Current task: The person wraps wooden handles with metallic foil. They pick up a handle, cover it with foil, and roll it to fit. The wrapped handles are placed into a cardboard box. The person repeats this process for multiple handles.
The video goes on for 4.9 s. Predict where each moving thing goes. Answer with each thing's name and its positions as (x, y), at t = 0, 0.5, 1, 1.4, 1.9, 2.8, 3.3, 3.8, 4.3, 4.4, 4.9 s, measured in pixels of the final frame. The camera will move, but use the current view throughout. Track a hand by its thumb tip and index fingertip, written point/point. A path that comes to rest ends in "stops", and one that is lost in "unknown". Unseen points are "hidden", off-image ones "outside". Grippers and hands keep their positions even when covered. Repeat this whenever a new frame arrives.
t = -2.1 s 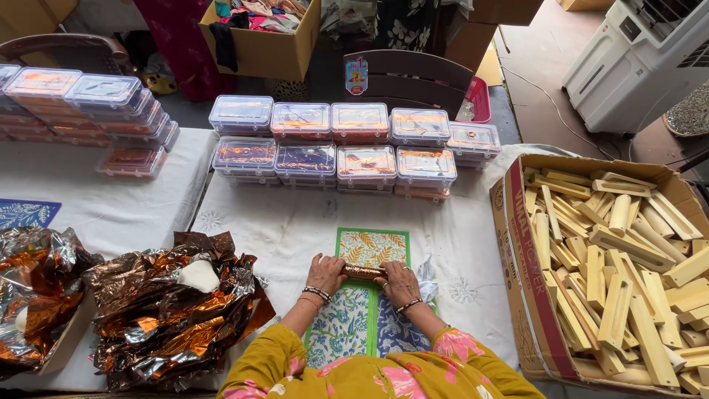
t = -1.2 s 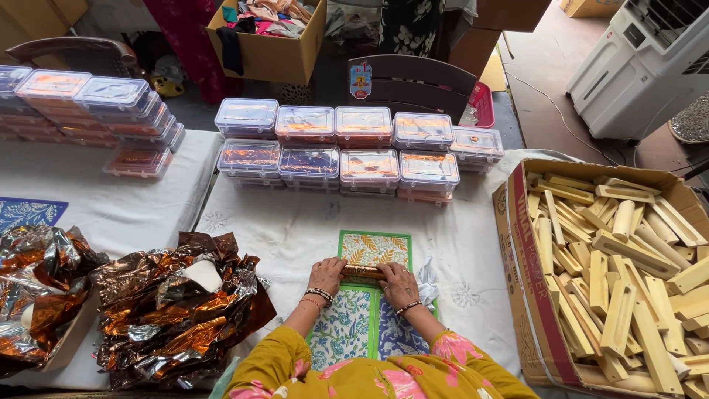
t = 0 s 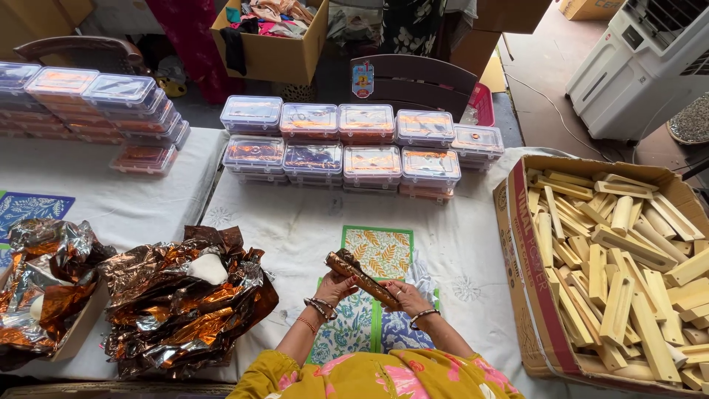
copper foil-wrapped handle bundle: (363, 279) (357, 283) (362, 283) (359, 282) (359, 279) (353, 271) (410, 256) (481, 237) (488, 236) (489, 235) (465, 240)
left hand: (356, 278)/(356, 273) (351, 273)/(350, 271) (300, 247)/(300, 243) (357, 272)/(359, 266) (297, 230)/(298, 227) (356, 260)/(353, 257) (325, 270)/(324, 266) (331, 291)/(334, 286) stops
right hand: (387, 283)/(377, 283) (378, 296)/(373, 286) (386, 297)/(379, 287) (383, 291)/(371, 289) (384, 289)/(372, 287) (379, 297)/(375, 280) (433, 280)/(430, 271) (488, 252)/(478, 254) (499, 260)/(485, 257) (499, 259)/(487, 257) (489, 264)/(482, 264)

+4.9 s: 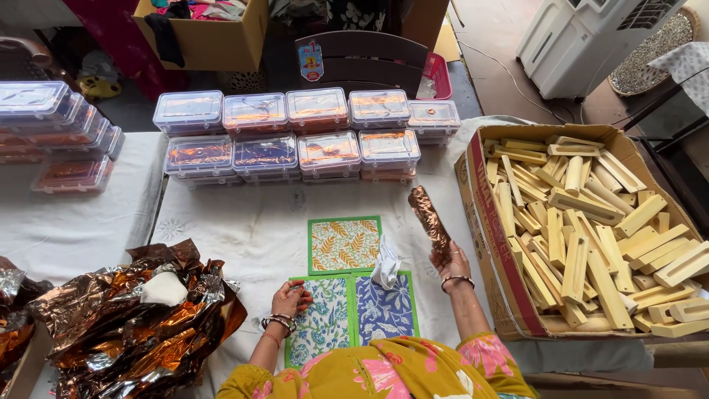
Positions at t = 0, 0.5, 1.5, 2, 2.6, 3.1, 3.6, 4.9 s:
copper foil-wrapped handle bundle: (429, 219) (358, 257) (343, 259) (340, 264) (355, 252) (457, 208) stops
left hand: (303, 287)/(304, 280) (335, 270)/(336, 233) (320, 249)/(316, 242) (313, 242)/(312, 242) (316, 246)/(312, 229) (317, 287)/(317, 281) stops
right hand: (454, 241)/(447, 241) (401, 257)/(390, 262) (375, 275)/(369, 257) (370, 285)/(367, 264) (380, 277)/(379, 260) (455, 223)/(465, 223) (455, 232)/(471, 229) (497, 193)/(518, 186)

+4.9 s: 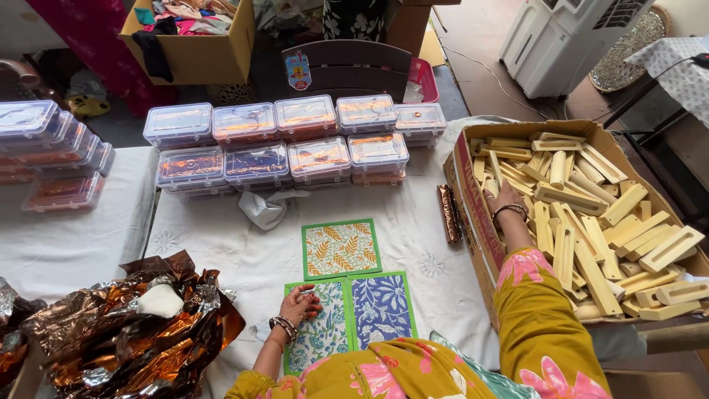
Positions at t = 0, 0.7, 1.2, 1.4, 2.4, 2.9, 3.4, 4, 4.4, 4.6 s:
white wiping cloth: (266, 208) (266, 208) (266, 208) (266, 208) (266, 208) (239, 167) (321, 225) (306, 259) (337, 270) (348, 278)
slotted wooden handle: hidden hidden hidden (499, 145) (311, 246) stops
slotted wooden handle: hidden hidden hidden (502, 163) (316, 260) stops
left hand: (312, 293)/(313, 285) (313, 293)/(313, 285) (314, 293)/(314, 285) (314, 293)/(315, 285) (287, 265)/(286, 264) (287, 226)/(262, 214) (349, 272)/(354, 258) (349, 277)/(347, 263) (319, 260)/(317, 241) (296, 262)/(291, 244)
right hand: (485, 192)/(504, 184) (488, 194)/(506, 189) (497, 194)/(509, 191) (502, 168)/(515, 159) (365, 267)/(367, 246) (365, 265)/(367, 244) (372, 248)/(363, 238) (349, 274)/(353, 252) (371, 277)/(368, 264) (378, 291)/(372, 271)

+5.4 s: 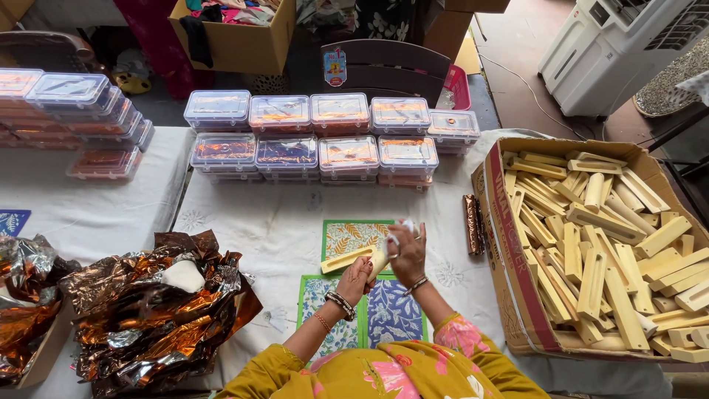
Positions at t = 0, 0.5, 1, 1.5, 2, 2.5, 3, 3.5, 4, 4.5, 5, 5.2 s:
white wiping cloth: (402, 232) (383, 238) (375, 255) (404, 241) (409, 241) (399, 236) (359, 250) (389, 227) (399, 223) (404, 215) (413, 262) (410, 267)
slotted wooden handle: (379, 258) (372, 261) (393, 252) (383, 262) (375, 258) (380, 270) (382, 234) (368, 253) (381, 252) (375, 255) (334, 231) (328, 236)
left hand: (370, 263)/(375, 267) (365, 268)/(362, 260) (364, 269)/(367, 268) (369, 283)/(362, 274) (377, 288)/(364, 281) (382, 298)/(368, 288) (372, 276)/(360, 265) (370, 281)/(357, 263) (367, 266)/(362, 262) (357, 253)/(369, 260) (327, 246)/(322, 242) (341, 258)/(334, 244)
right hand: (392, 236)/(389, 232) (376, 242)/(372, 247) (365, 270)/(361, 268) (420, 222)/(406, 230) (406, 228)/(408, 229) (391, 228)/(396, 233) (350, 260)/(350, 248) (379, 226)/(380, 222) (401, 212)/(401, 223) (398, 211)/(393, 213) (398, 269)/(402, 255) (399, 271)/(402, 257)

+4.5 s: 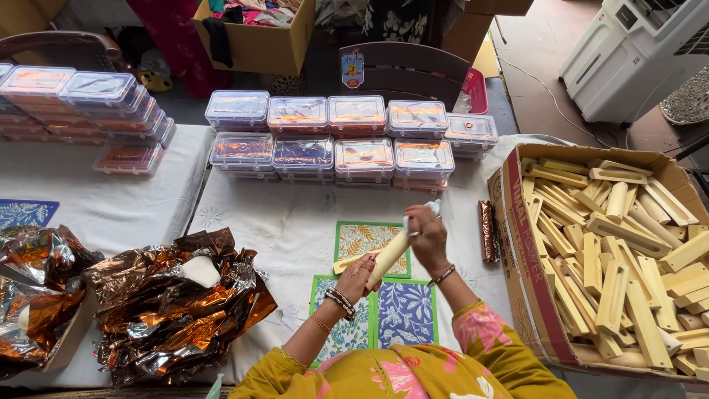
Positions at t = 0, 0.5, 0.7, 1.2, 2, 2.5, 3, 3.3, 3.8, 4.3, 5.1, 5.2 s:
white wiping cloth: (420, 217) (427, 265) (423, 271) (411, 254) (416, 259) (391, 277) (418, 256) (389, 269) (386, 292) (361, 278) (389, 268) (406, 256)
slotted wooden handle: (389, 256) (348, 231) (341, 235) stops
slotted wooden handle: (354, 260) (354, 260) (372, 245) (387, 245) (419, 294) (420, 281) (379, 309) (334, 299) (295, 318) (300, 272) (281, 292) (281, 289)
left hand: (371, 254)/(382, 261) (341, 246)/(335, 242) (354, 259)/(348, 244) (376, 264)/(373, 268) (385, 281)/(388, 282) (376, 273)/(380, 275) (386, 277)/(388, 273) (386, 295)/(378, 284) (360, 321)/(352, 305) (363, 304)/(360, 294) (366, 315)/(361, 300) (365, 315)/(359, 302)
right hand: (414, 213)/(409, 215) (410, 272)/(416, 258) (411, 273)/(415, 260) (406, 258)/(405, 245) (421, 248)/(411, 251) (390, 281)/(389, 265) (429, 245)/(416, 241) (380, 270)/(383, 261) (379, 307)/(380, 299) (344, 286)/(353, 268) (364, 278)/(366, 274) (389, 263)/(390, 262)

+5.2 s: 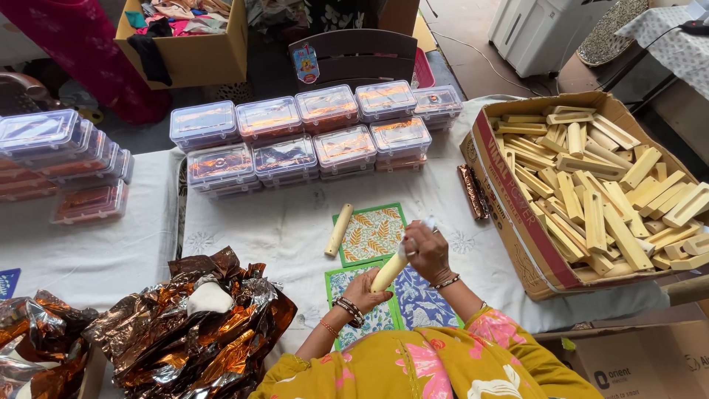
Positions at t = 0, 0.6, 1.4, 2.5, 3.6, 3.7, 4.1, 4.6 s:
white wiping cloth: (419, 229) (389, 246) (387, 235) (446, 221) (457, 217) stops
slotted wooden handle: (339, 231) (339, 231) (339, 231) (339, 231) (329, 227) (332, 227) (394, 246) (384, 242)
slotted wooden handle: (391, 268) (385, 241) (369, 263) (346, 225) (337, 226) (340, 228) (403, 248) (404, 241)
left hand: (392, 296)/(382, 286) (386, 285)/(375, 257) (358, 275)/(343, 273) (340, 247)/(324, 240) (337, 248)/(336, 256) (340, 250)/(339, 257) (389, 271)/(390, 269) (377, 260)/(374, 245)
right hand: (406, 239)/(405, 239) (381, 252)/(387, 237) (391, 249)/(397, 232) (440, 248)/(452, 228) (468, 239)/(471, 224) (472, 238)/(479, 223) (407, 249)/(401, 245) (410, 236)/(402, 234)

